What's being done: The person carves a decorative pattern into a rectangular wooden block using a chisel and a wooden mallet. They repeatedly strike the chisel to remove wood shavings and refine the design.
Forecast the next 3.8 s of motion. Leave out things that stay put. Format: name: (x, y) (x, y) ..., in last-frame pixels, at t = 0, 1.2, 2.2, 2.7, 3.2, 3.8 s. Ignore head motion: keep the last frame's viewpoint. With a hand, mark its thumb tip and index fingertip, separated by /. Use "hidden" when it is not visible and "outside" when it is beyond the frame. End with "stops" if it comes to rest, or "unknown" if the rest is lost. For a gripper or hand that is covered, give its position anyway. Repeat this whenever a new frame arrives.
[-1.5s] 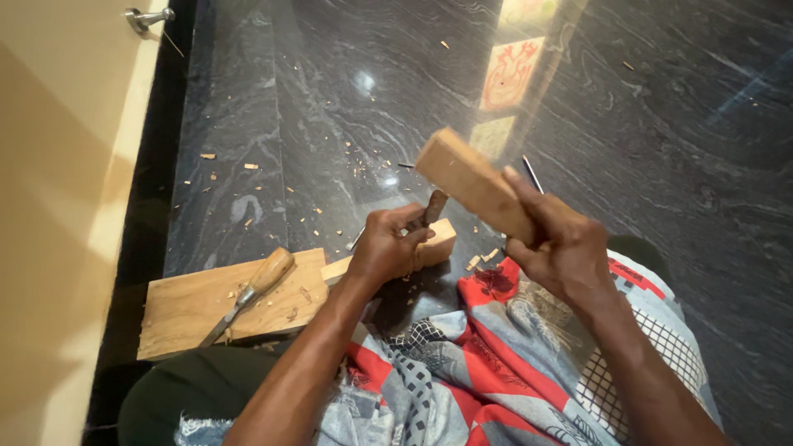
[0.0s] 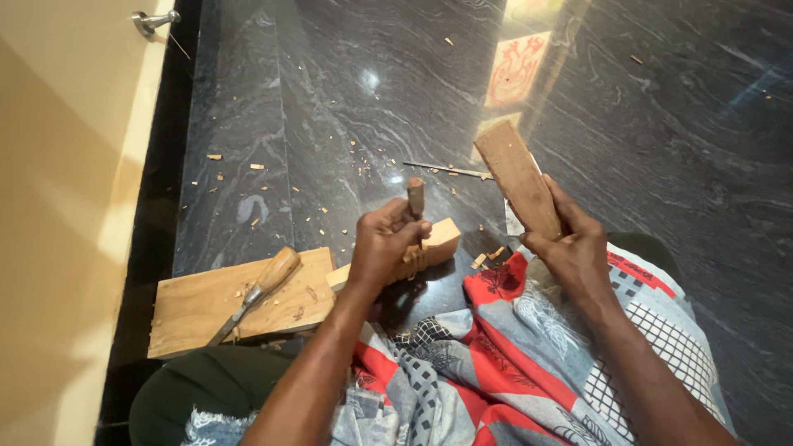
wooden block mallet: (518, 181) (487, 185) (480, 187) (497, 182) (520, 180) (528, 178)
small chisel with dark wooden handle: (416, 211) (432, 216) (434, 216) (436, 226) (352, 203) (366, 228)
left hand: (427, 224)/(424, 221) (436, 230)/(430, 223) (435, 233)/(432, 226) (433, 229)/(436, 218) (361, 203)/(356, 197) (385, 236)/(373, 224)
right hand: (527, 237)/(548, 179) (526, 234)/(520, 172) (526, 235)/(512, 177) (523, 234)/(534, 168) (526, 236)/(549, 177) (535, 235)/(556, 175)

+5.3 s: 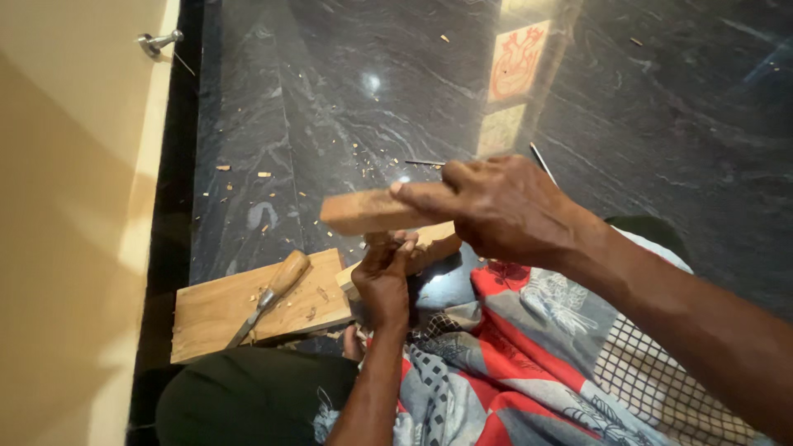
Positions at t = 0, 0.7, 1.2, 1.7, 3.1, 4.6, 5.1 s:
wooden block mallet: (396, 208) (402, 199) (405, 218) (388, 209) (421, 179) (397, 193) (392, 199)
small chisel with dark wooden handle: (387, 240) (389, 246) (395, 251) (394, 244) (385, 235) (399, 236) (405, 240)
left hand: (409, 246)/(403, 234) (410, 249)/(403, 237) (415, 249)/(406, 233) (416, 247)/(410, 235) (401, 240)/(396, 231) (420, 238)/(416, 232) (424, 240)/(420, 228)
right hand: (439, 215)/(399, 192) (468, 220)/(430, 178) (450, 232)/(417, 201) (450, 220)/(408, 185) (480, 204)/(449, 155) (456, 216)/(423, 176) (448, 217)/(412, 175)

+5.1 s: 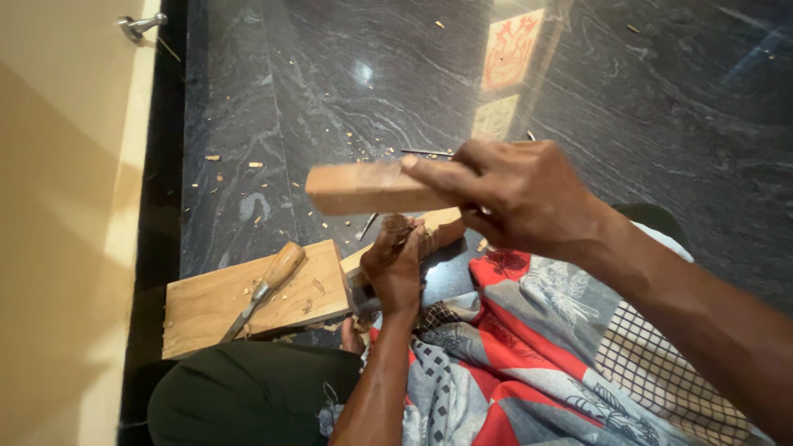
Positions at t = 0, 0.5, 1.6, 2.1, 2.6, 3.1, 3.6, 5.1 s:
wooden block mallet: (387, 187) (494, 170) (490, 201) (483, 203) (486, 202) (493, 199) (491, 199) (497, 196)
small chisel with dark wooden handle: (399, 230) (353, 242) (350, 227) (349, 229) (358, 235) (366, 241) (372, 242) (466, 191)
left hand: (419, 230)/(414, 217) (396, 226)/(393, 213) (404, 256)/(396, 247) (405, 252)/(396, 250) (377, 228)/(366, 216) (354, 224)/(356, 231) (371, 238)/(361, 239) (484, 205)/(489, 178)
right hand: (446, 207)/(408, 162) (507, 224)/(523, 165) (490, 228)/(493, 205) (484, 231)/(488, 208) (487, 231)/(492, 204) (492, 228)/(494, 209) (492, 225)/(495, 203) (494, 220)/(497, 197)

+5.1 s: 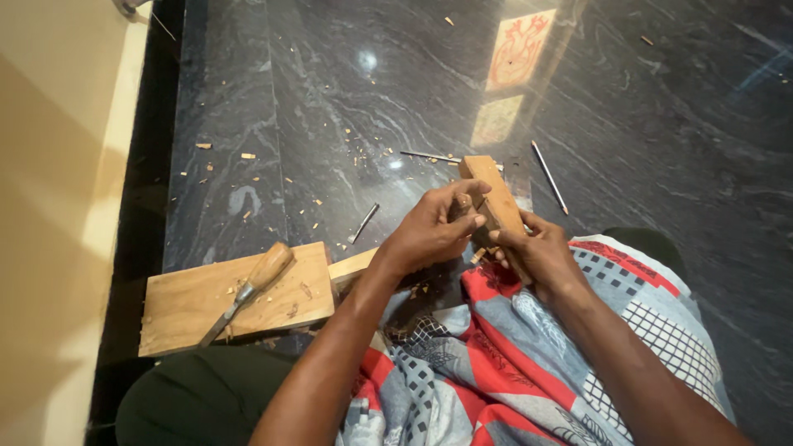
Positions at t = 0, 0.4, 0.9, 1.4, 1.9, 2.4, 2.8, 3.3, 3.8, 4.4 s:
wooden block mallet: (497, 208) (495, 208) (533, 156) (500, 170) (518, 177) (515, 177) (515, 179) (508, 177) (508, 173) (505, 194)
small chisel with dark wooden handle: (466, 206) (457, 198) (456, 200) (455, 198) (401, 178) (416, 218) (426, 212) (455, 204) (461, 202) (370, 182)
left hand: (484, 220)/(491, 191) (484, 208)/(493, 191) (481, 215)/(491, 212) (474, 207)/(485, 198) (409, 155)/(416, 137) (440, 205)/(444, 199) (458, 212)/(456, 209) (477, 214)/(480, 208) (484, 215)/(484, 210) (394, 173)/(394, 172)
right hand: (493, 234)/(496, 209) (493, 235)/(498, 209) (520, 219)/(562, 161) (531, 220)/(545, 153) (528, 233)/(550, 174) (526, 234)/(548, 175) (527, 238)/(547, 179) (536, 231)/(550, 166) (533, 228)/(550, 164) (519, 243)/(529, 191)

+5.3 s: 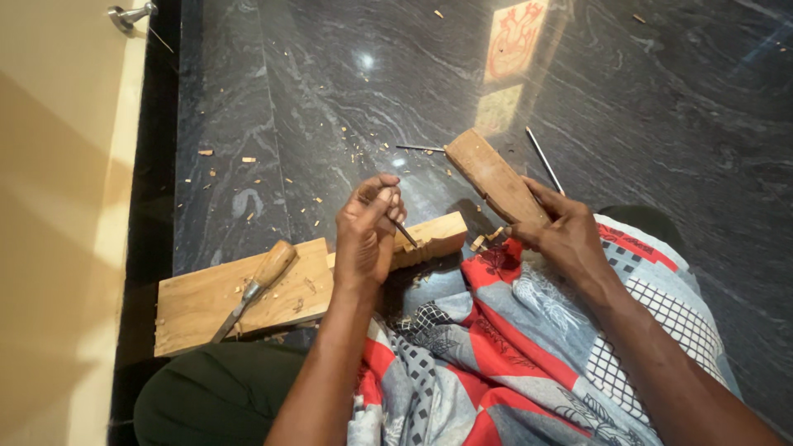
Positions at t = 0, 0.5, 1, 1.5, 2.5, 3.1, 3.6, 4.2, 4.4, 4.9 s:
wooden block mallet: (496, 182) (494, 181) (400, 185) (409, 168) (396, 213) (374, 207) (394, 215) (488, 189) (465, 198) (452, 193)
small chisel with dark wooden handle: (389, 216) (395, 220) (394, 230) (405, 227) (396, 231) (397, 232) (399, 237) (348, 239) (335, 240) hidden
left hand: (388, 190)/(392, 178) (395, 209)/(393, 197) (397, 219)/(387, 204) (386, 216)/(380, 199) (416, 216)/(410, 198) (404, 217)/(396, 202) (402, 226)/(389, 211) (404, 249)/(394, 219) (395, 247)/(389, 241) (380, 232)/(383, 238)
right hand: (514, 232)/(520, 179) (511, 231)/(518, 177) (461, 200)/(421, 168) (474, 217)/(460, 156) (477, 218)/(436, 183) (464, 220)/(433, 174) (455, 233)/(417, 193) (494, 215)/(496, 200) (480, 222)/(482, 214) (475, 223)/(476, 214)

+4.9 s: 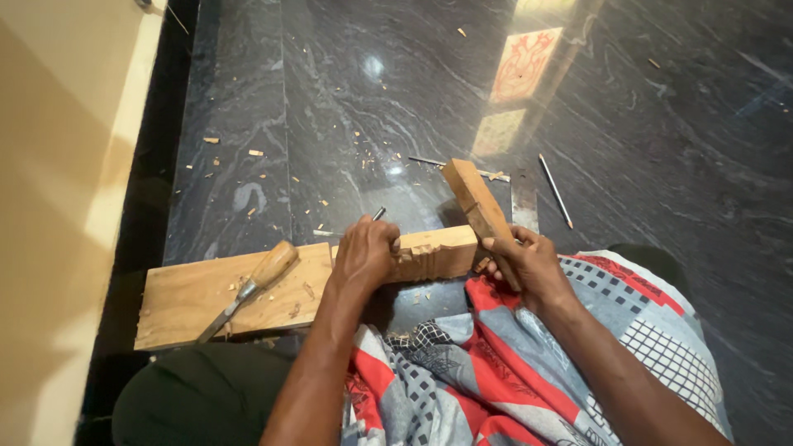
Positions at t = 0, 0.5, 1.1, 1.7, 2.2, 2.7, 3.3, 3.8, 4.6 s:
wooden block mallet: (481, 213) (480, 229) (477, 227) (457, 202) (463, 210) stops
small chisel with dark wooden handle: hidden hidden hidden (336, 248) (339, 253) (362, 209) (442, 206) (575, 193) (544, 193)
carved wooden block: (406, 256) (395, 255) (400, 264) (398, 259) (397, 265) stops
left hand: (389, 239)/(391, 246) (373, 244)/(373, 237) (376, 240)/(378, 236) (388, 275)/(390, 240) (400, 295)/(390, 235) (391, 206)/(388, 183) (413, 234)/(406, 216) (285, 259)/(271, 261) (269, 264)/(248, 258)
right hand: (488, 242)/(489, 233) (481, 249)/(480, 244) (474, 253)/(477, 245) (466, 225)/(477, 202) (450, 251)/(456, 238) (457, 228)/(461, 210) (458, 228)/(453, 222) (571, 213)/(570, 198) (505, 222)/(538, 210)

